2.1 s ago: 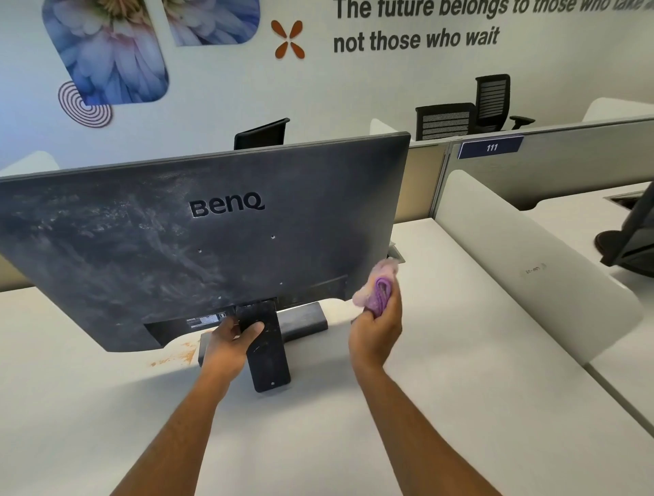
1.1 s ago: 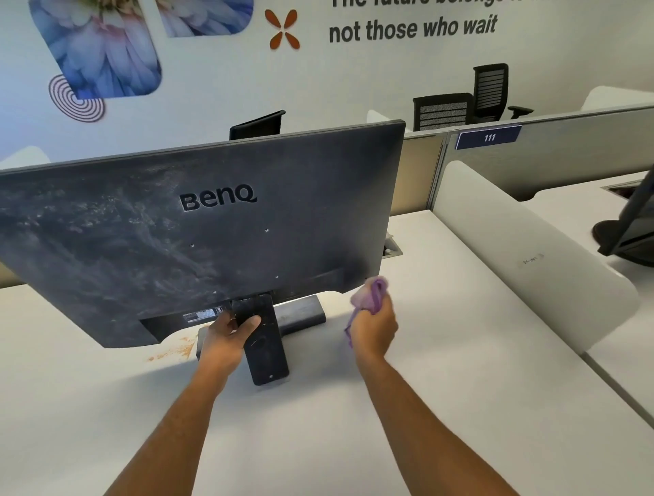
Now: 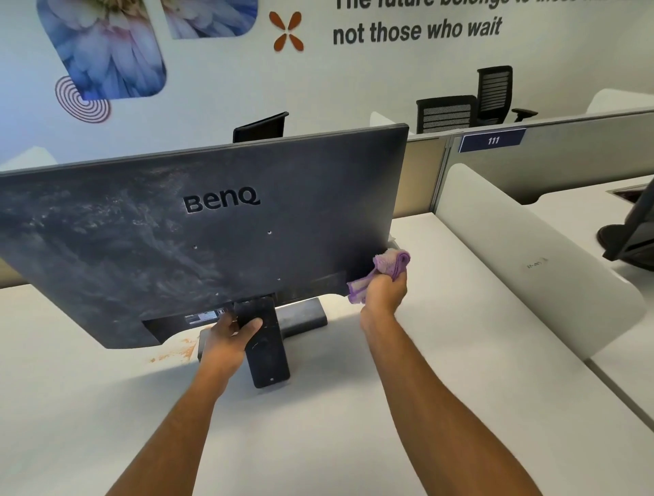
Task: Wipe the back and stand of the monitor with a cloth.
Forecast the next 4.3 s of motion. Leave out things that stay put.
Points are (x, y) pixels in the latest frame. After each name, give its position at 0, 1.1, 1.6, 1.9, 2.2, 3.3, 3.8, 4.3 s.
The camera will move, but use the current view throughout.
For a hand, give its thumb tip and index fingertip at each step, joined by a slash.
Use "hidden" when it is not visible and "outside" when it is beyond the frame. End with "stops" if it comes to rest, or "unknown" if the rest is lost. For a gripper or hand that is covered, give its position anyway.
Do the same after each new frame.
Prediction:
pink and purple cloth: (380, 272) (299, 230) (383, 166) (304, 167) (233, 181) (50, 184) (270, 151) (101, 277)
left hand: (256, 317)/(246, 317) (257, 319)/(247, 316) (256, 316)/(246, 313) (257, 317)/(245, 313) (257, 316)/(246, 313) (257, 316)/(249, 312) (259, 318)/(248, 313) (225, 332)/(223, 325)
right hand: (378, 269)/(395, 256) (287, 250)/(284, 216) (380, 193)/(398, 149) (291, 193)/(287, 147) (264, 176)/(241, 143) (116, 197)/(48, 154) (254, 173)/(238, 142) (119, 294)/(78, 273)

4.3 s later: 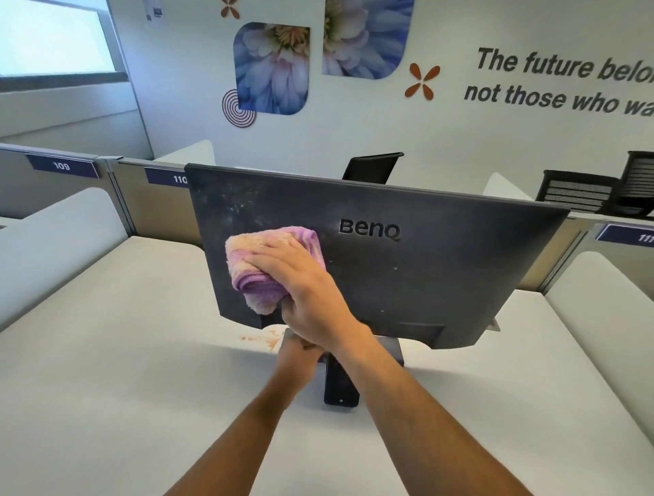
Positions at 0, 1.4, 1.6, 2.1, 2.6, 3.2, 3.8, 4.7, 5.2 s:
pink and purple cloth: (271, 265) (367, 238) (374, 248) (240, 240) (338, 271) (335, 283) (241, 315) (234, 259) (382, 309)
left hand: (321, 341)/(323, 334) (363, 268)/(379, 243) (382, 292)/(407, 272) (246, 270)/(242, 231) (335, 304)/(358, 281) (329, 317)/(348, 287) (253, 318)/(255, 303) (229, 293)/(202, 266) (374, 336)/(391, 307)
right hand: (279, 283)/(257, 257) (349, 332)/(352, 340) (348, 334)/(352, 337) (346, 332)/(354, 337) (346, 331)/(353, 334) (347, 334)/(353, 338) (347, 334)/(353, 334) (346, 333)/(354, 334) (363, 323)/(373, 298)

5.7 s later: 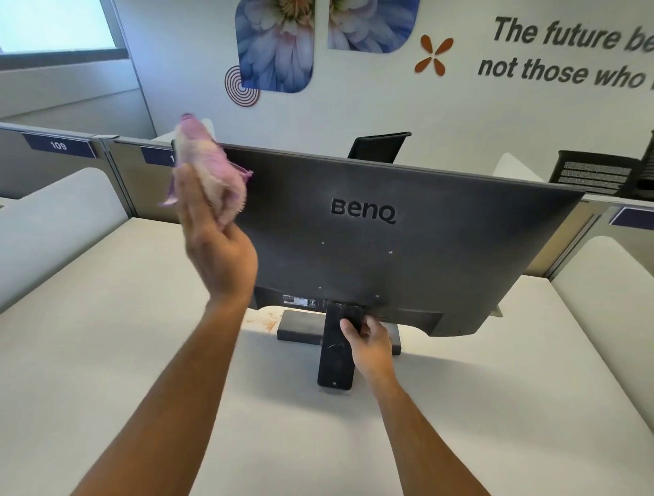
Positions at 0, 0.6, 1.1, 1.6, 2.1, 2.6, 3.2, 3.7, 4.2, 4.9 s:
pink and purple cloth: (207, 171) (325, 211) (379, 254) (349, 214) (336, 171) (412, 247) (224, 170) (183, 155) (216, 290) (235, 290)
left hand: (229, 223)/(205, 174) (308, 233)/(298, 192) (362, 275)/(386, 247) (337, 255)/(361, 220) (319, 208)/(338, 162) (402, 267)/(424, 241) (236, 210)/(217, 162) (193, 207)/(162, 145) (216, 289)/(216, 275) (250, 318)/(239, 285)

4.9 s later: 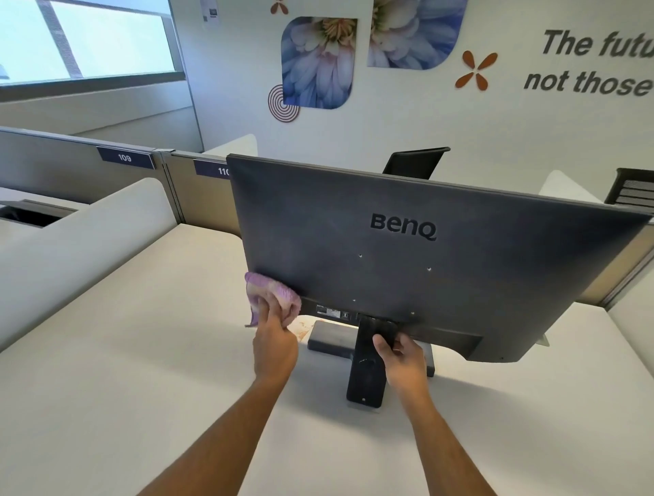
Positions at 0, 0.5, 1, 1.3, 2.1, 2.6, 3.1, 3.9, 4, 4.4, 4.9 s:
pink and purple cloth: (272, 298) (265, 267) (251, 243) (346, 291) (348, 288) (302, 222) (344, 308) (245, 289) (254, 294) (289, 330) (306, 312)
left hand: (284, 325)/(275, 293) (287, 295)/(265, 261) (258, 253)/(254, 238) (342, 327)/(350, 294) (344, 315)/(343, 278) (311, 260)/(301, 218) (324, 324)/(340, 294) (250, 299)/(254, 288) (262, 307)/(263, 293) (281, 327)/(288, 323) (316, 319)/(314, 308)

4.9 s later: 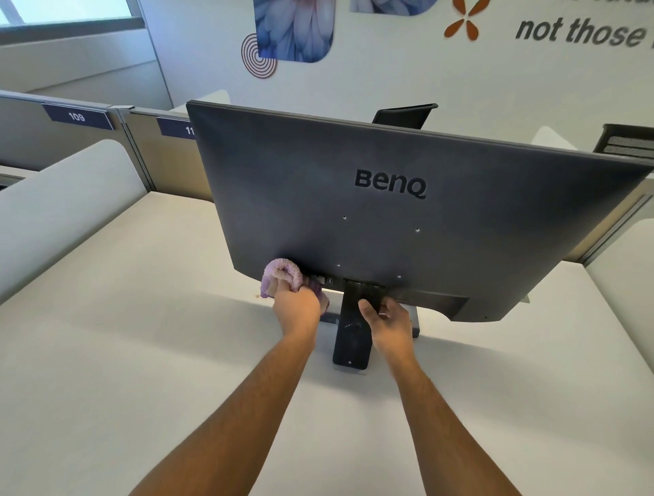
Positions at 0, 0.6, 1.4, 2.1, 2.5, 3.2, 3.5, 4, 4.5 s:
pink and purple cloth: (288, 280) (300, 297) (328, 293) (325, 300) (317, 306) (289, 299) (295, 286) (308, 285) (332, 289)
left hand: (298, 286)/(296, 275) (281, 295)/(284, 291) (326, 310)/(329, 287) (318, 297)/(315, 281) (304, 308)/(312, 292) (277, 288)/(278, 287) (285, 278)/(303, 279) (311, 277)/(316, 279) (335, 302)/(337, 287)

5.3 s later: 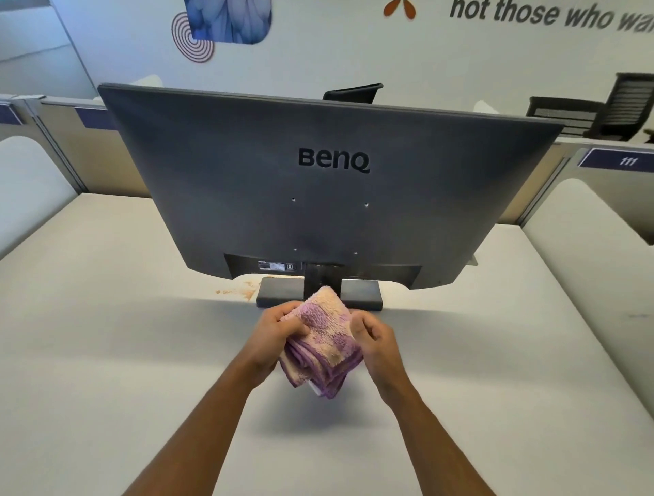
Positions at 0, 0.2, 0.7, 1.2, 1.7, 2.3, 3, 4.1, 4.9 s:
pink and purple cloth: (322, 341) (340, 356) (408, 321) (369, 296) (379, 295) (376, 294) (367, 299) (355, 315) (392, 310)
left hand: (313, 323)/(319, 316) (327, 323)/(330, 312) (325, 321)/(306, 290) (321, 321)/(310, 290) stops
right hand: (347, 314)/(338, 317) (339, 349)/(347, 332) (413, 305)/(424, 307) (366, 285)/(377, 276) (385, 285)/(390, 282) (385, 280)/(391, 274) (375, 278)/(383, 270) (356, 287)/(360, 292) (409, 287)/(412, 289)

